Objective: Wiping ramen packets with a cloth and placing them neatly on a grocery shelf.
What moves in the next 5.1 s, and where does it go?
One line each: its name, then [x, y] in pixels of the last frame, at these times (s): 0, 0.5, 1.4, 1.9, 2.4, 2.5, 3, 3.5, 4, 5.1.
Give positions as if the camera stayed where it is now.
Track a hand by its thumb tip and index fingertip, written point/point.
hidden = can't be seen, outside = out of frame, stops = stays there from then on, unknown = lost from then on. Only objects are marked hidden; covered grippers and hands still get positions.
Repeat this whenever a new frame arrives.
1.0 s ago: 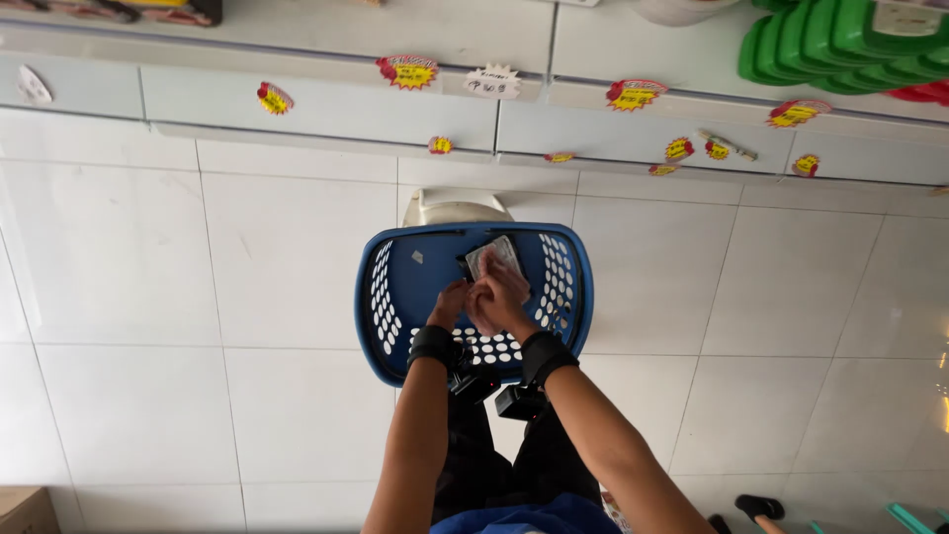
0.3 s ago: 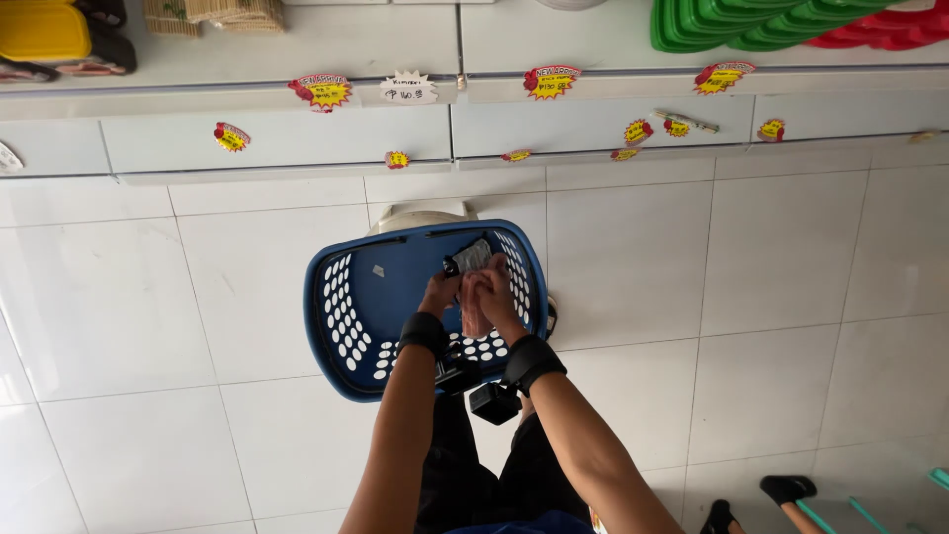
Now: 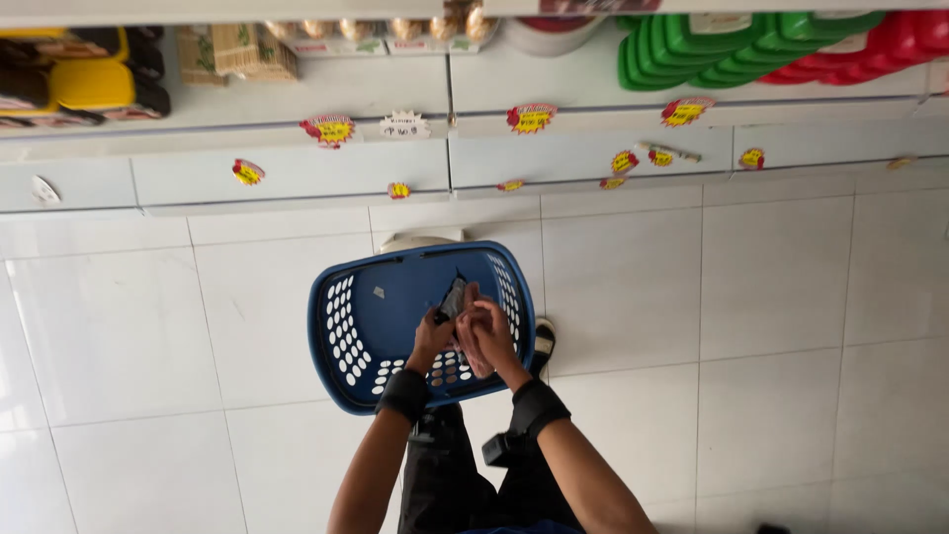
black ramen packet: [452, 300] [455, 317] [811, 473] outside outside [722, 511] outside outside outside [352, 521]
pink cloth: [472, 335] [507, 329] outside outside outside outside outside outside outside outside
left hand: [454, 317]/[443, 308] [466, 340]/[450, 320] [794, 508]/[783, 433] outside/[732, 514] outside/[721, 529] outside/[696, 495] outside outside outside outside/[313, 496]
right hand: [471, 320]/[472, 305] [487, 371]/[507, 327] [920, 466]/[933, 389] outside outside outside outside outside outside outside/[465, 451]

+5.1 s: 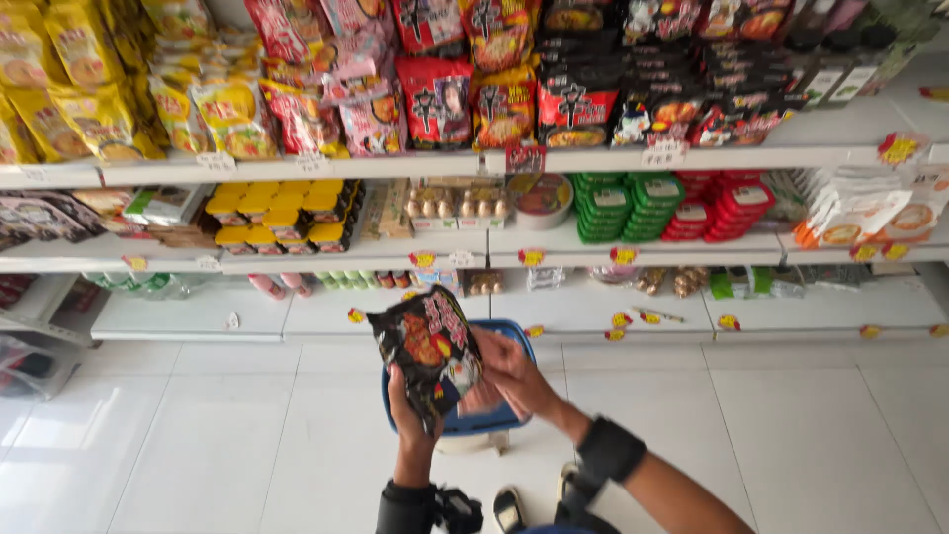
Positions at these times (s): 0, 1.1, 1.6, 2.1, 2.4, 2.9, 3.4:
black ramen packet: [429, 353] [678, 334] [756, 262] [736, 112] [713, 6] [665, 0] [659, 15]
pink cloth: [483, 377] [524, 379] [524, 379] [524, 379] hidden hidden hidden
left hand: [389, 370]/[414, 344] [632, 328]/[643, 322] [717, 266]/[700, 250] [703, 114]/[680, 89] [689, 2]/outside outside outside
right hand: [484, 371]/[481, 333] [716, 338]/[707, 284] [811, 259]/[805, 232] [781, 107]/[811, 57] outside outside [700, 4]/outside

